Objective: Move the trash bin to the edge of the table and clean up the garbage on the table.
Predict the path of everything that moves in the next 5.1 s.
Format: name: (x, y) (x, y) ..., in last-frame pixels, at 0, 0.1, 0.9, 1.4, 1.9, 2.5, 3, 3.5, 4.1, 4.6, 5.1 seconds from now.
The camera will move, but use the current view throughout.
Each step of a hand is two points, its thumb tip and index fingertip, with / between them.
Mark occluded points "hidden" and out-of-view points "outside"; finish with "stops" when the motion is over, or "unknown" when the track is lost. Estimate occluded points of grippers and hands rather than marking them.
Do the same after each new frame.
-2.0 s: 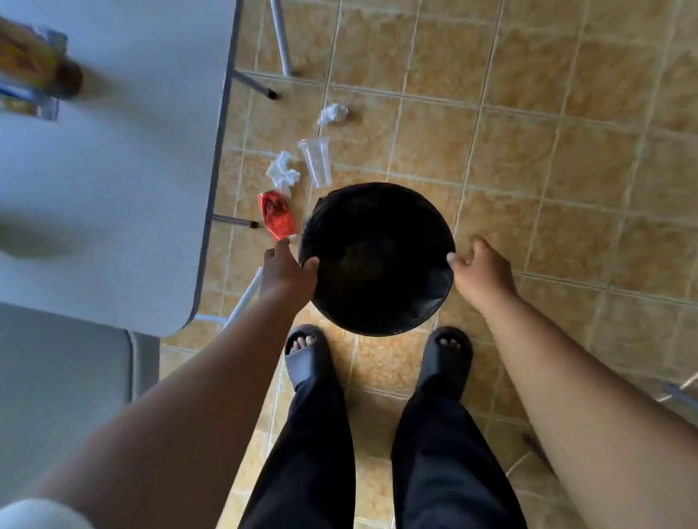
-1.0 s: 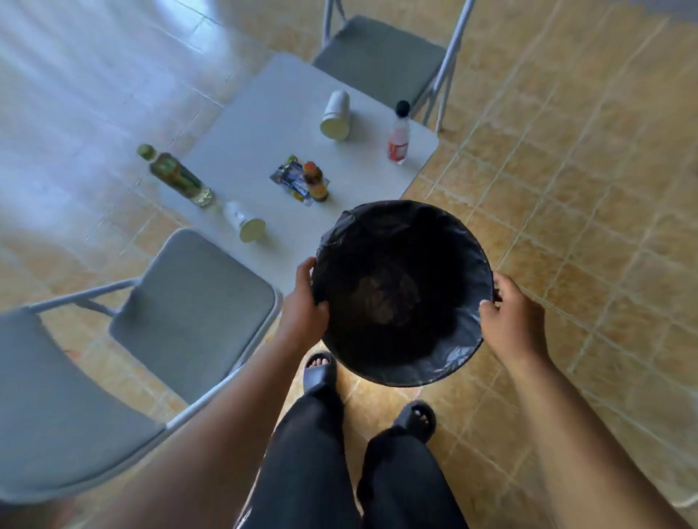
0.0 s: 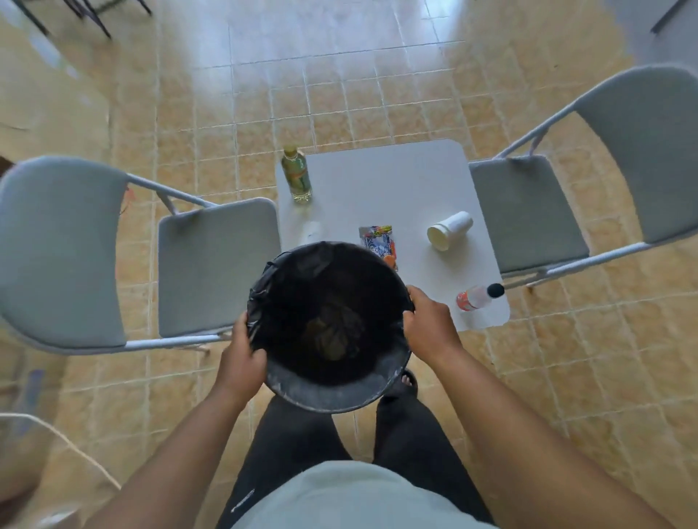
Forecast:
trash bin with black liner: (330, 327) (337, 324) (348, 321) (345, 319) (348, 317) (347, 314) (347, 314) (340, 316) (340, 317) stops
small brown bottle with yellow label: (389, 260) (389, 260) (366, 277) (342, 295) (348, 333) (328, 305) (328, 305) (328, 305) (328, 305) (328, 305) hidden
white paper cup: (311, 232) (311, 232) (311, 232) (311, 232) (311, 232) (311, 232) (311, 247) (340, 292) (332, 336) stops
green tea bottle with yellow cap: (296, 175) (296, 175) (296, 175) (296, 175) (296, 175) (296, 175) (296, 175) (296, 175) (296, 175) (291, 177) (342, 304)
left hand: (261, 353)/(255, 309) (270, 358)/(261, 316) (306, 333)/(266, 301) (305, 329)/(267, 302) (308, 318)/(275, 290) (306, 320)/(275, 293) (307, 319)/(275, 292) (294, 306)/(274, 285) (306, 286)/(285, 257) (305, 285)/(285, 258) (297, 295)/(285, 258)
right hand: (412, 309)/(399, 293) (415, 299)/(402, 283) (391, 267)/(389, 262) (353, 259)/(348, 253) (341, 307)/(341, 310) (314, 234)/(291, 223) (317, 241)/(306, 232) (328, 286)/(336, 267) (288, 159)/(288, 136) (296, 162)/(294, 144) (328, 273)/(332, 258)

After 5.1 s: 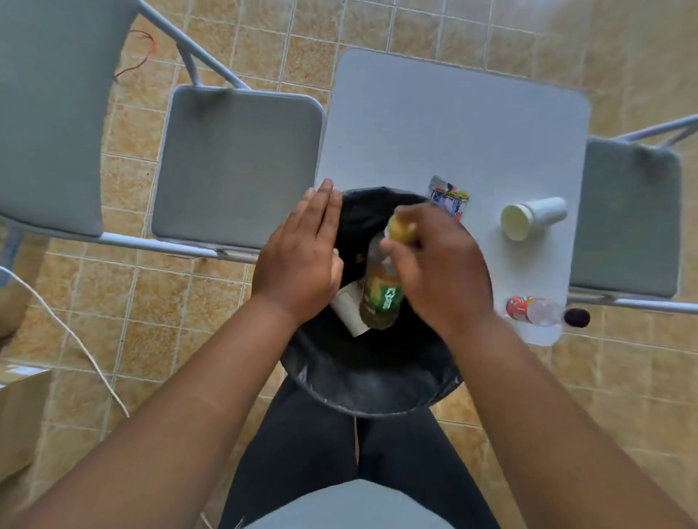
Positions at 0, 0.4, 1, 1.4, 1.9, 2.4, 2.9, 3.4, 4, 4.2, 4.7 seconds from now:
trash bin with black liner: (376, 303) (374, 300) (376, 296) (374, 295) (374, 294) (460, 285) (485, 276) stops
green tea bottle with yellow cap: (384, 278) (426, 264) stops
blue foil snack wrapper: (447, 199) (447, 199) (442, 207) (476, 157) (454, 275) (454, 275) (454, 275) (454, 275) hidden hidden hidden
clear bottle with red label and black cap: (542, 312) (542, 312) (542, 312) (542, 312) (542, 312) (546, 312) (550, 313) outside (510, 286) stops
tall white paper cup: (533, 217) (533, 217) (533, 217) (533, 217) (533, 217) (533, 217) (533, 217) (527, 214) (519, 211) (517, 210) (585, 176)
left hand: (329, 250)/(328, 193) (351, 240)/(345, 181) (385, 228)/(371, 175) (382, 230)/(373, 174) (377, 233)/(378, 173) (430, 240)/(436, 180) (455, 255)/(436, 195) (453, 252)/(438, 192) stops
right hand: (387, 239)/(400, 217) (412, 202)/(413, 197) (426, 240)/(436, 215) (506, 191)/(508, 167) (434, 325)/(465, 268) (564, 305)/(582, 251) (555, 324)/(559, 303) outside (624, 178)/(604, 178) (550, 210)/(546, 185) (587, 194)/(646, 164)

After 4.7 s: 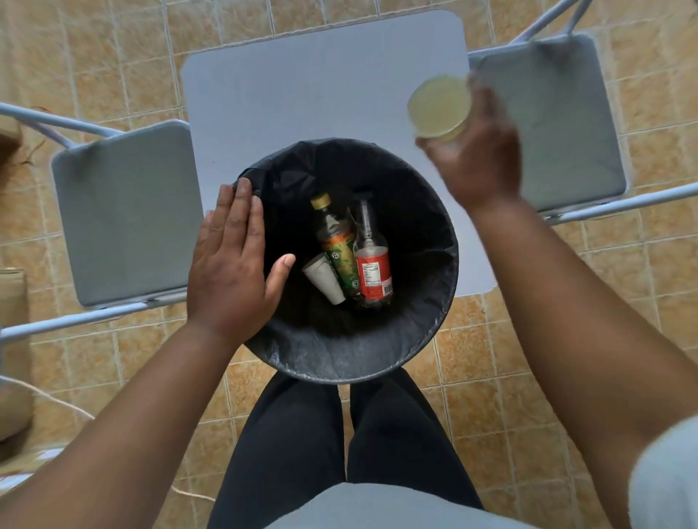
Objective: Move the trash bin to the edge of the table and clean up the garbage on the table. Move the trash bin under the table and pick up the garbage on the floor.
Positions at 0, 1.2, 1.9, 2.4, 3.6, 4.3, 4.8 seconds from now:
trash bin with black liner: (344, 261) (350, 282) (420, 416) (467, 358) (469, 341) stops
green tea bottle with yellow cap: (338, 248) (349, 256) (406, 388) (453, 342) (454, 333) stops
clear bottle with red label and black cap: (372, 260) (374, 297) (423, 413) (463, 360) (463, 351) stops
tall white paper cup: (441, 108) (314, 307) (387, 407) (433, 349) hidden (440, 335) (440, 335)
clear plastic cup: hidden hidden (368, 299) (368, 299) (368, 299) (375, 283) (454, 306)
small crumpled white tissue: hidden hidden (404, 301) (404, 301) (404, 301) (434, 321) (463, 340)
left hand: (286, 247)/(248, 192) (229, 294)/(216, 226) (365, 394)/(380, 360) (429, 328)/(449, 308) (374, 281)/(370, 266) (368, 290)/(361, 279) (445, 319)/(439, 297)
right hand: (423, 134)/(474, 77) (463, 310)/(482, 258) (473, 444)/(486, 420) (502, 384)/(516, 369) (393, 294)/(399, 284) (394, 298)/(392, 292) (471, 332)/(474, 328)

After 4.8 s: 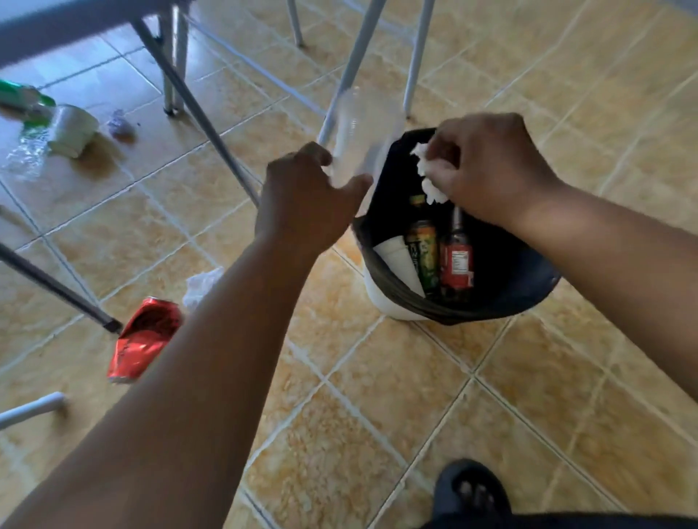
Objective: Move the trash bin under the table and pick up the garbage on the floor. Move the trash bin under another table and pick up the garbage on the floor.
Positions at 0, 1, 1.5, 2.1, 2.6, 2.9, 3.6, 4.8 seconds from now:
trash bin with black liner: (456, 235) (456, 235) (456, 235) (456, 235) (453, 227) (453, 230) hidden outside
green tea bottle with yellow cap: (422, 247) (422, 247) (422, 247) (422, 247) (425, 209) (424, 213) hidden outside
clear bottle with red label and black cap: (458, 257) (458, 257) (458, 257) (458, 257) (463, 243) (460, 246) hidden outside
tall white paper cup: (398, 263) (398, 263) (398, 263) (398, 263) (407, 274) (407, 280) hidden hidden
clear plastic cup: (362, 136) (410, 217) (428, 247) (428, 247) (421, 255) (418, 266) hidden outside
small crumpled white tissue: (430, 175) hidden hidden (435, 283) (444, 280) (441, 281) hidden hidden
large crumpled white tissue: (202, 287) (185, 305) (209, 268) (456, 141) (485, 268) (485, 263) hidden outside
crushed red Coca-Cola can: (145, 339) (149, 331) (172, 335) (353, 140) (390, 226) (389, 229) hidden outside
left hand: (367, 167)/(329, 155) (140, 332)/(100, 332) (181, 352)/(154, 358) (365, 159)/(333, 147) (386, 182)/(350, 150) (366, 215)/(371, 164) unknown
right hand: (431, 158)/(429, 155) (209, 296)/(193, 289) (223, 275)/(219, 276) (468, 143)/(461, 135) (522, 203)/(530, 173) (550, 231)/(538, 186) unknown

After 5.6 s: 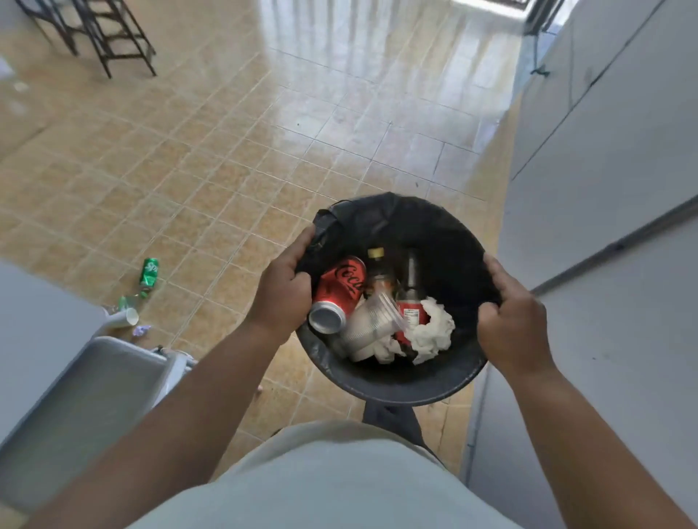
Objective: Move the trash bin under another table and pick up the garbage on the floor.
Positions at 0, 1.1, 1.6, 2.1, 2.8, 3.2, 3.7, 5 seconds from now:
trash bin with black liner: (395, 299) (186, 163) (180, 206) (167, 216) stops
green tea bottle with yellow cap: (380, 275) (150, 137) (156, 196) (153, 215) (146, 215) (146, 215) (146, 215) hidden
clear bottle with red label and black cap: (411, 305) (161, 109) (164, 177) (165, 205) (160, 206) hidden hidden hidden
clear plastic cup: (369, 325) (162, 141) (168, 196) (166, 219) stops
small crumpled white tissue: (384, 349) (178, 139) (179, 193) (176, 219) (171, 220) hidden hidden hidden
large crumpled white tissue: (430, 329) (205, 143) (193, 188) (185, 208) stops
crushed red Coca-Cola can: (338, 294) (142, 159) (156, 211) (151, 227) stops
dented white paper cup: (123, 319) (123, 319) (123, 319) (123, 319) (123, 319) (123, 319) (118, 322) (140, 213)
green Sprite can: (149, 273) (149, 273) (149, 273) (149, 273) (149, 273) (149, 273) (149, 280) (152, 204)
left hand: (302, 281)/(315, 222) (104, 152)/(76, 125) (135, 213)/(115, 202) (134, 229)/(117, 221) (112, 224)/(102, 228) (106, 300)/(102, 311) (124, 312)/(116, 330) (97, 226)/(90, 236)
right hand: (493, 304)/(488, 253) (201, 89)/(172, 76) (184, 154)/(162, 151) (178, 181)/(159, 179) (150, 190)/(139, 183) (132, 264)/(126, 265) (157, 268)/(146, 268) (124, 206)/(128, 200)

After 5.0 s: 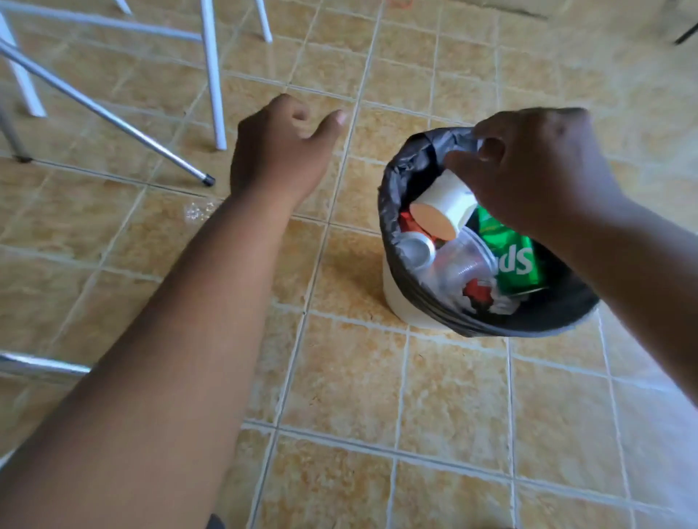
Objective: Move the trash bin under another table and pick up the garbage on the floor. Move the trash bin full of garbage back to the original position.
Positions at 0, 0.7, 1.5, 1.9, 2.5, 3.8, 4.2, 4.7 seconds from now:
trash bin with black liner: (485, 235) (485, 235) (485, 235) (485, 235) (452, 232) hidden hidden outside
crumpled pale purple paper ball: hidden (171, 310) (324, 103) (453, 224) (462, 307) hidden hidden hidden
crushed clear water bottle with green label: hidden (219, 248) (422, 75) (530, 234) (532, 226) hidden hidden hidden
left hand: (342, 108)/(312, 113) (182, 318)/(150, 319) (327, 105)/(309, 110) (471, 229)/(439, 214) (412, 191)/(396, 162) unknown
right hand: (452, 150)/(481, 154) (249, 286)/(240, 267) (435, 163)/(455, 113) (517, 317)/(537, 280) (591, 234)/(615, 206) unknown

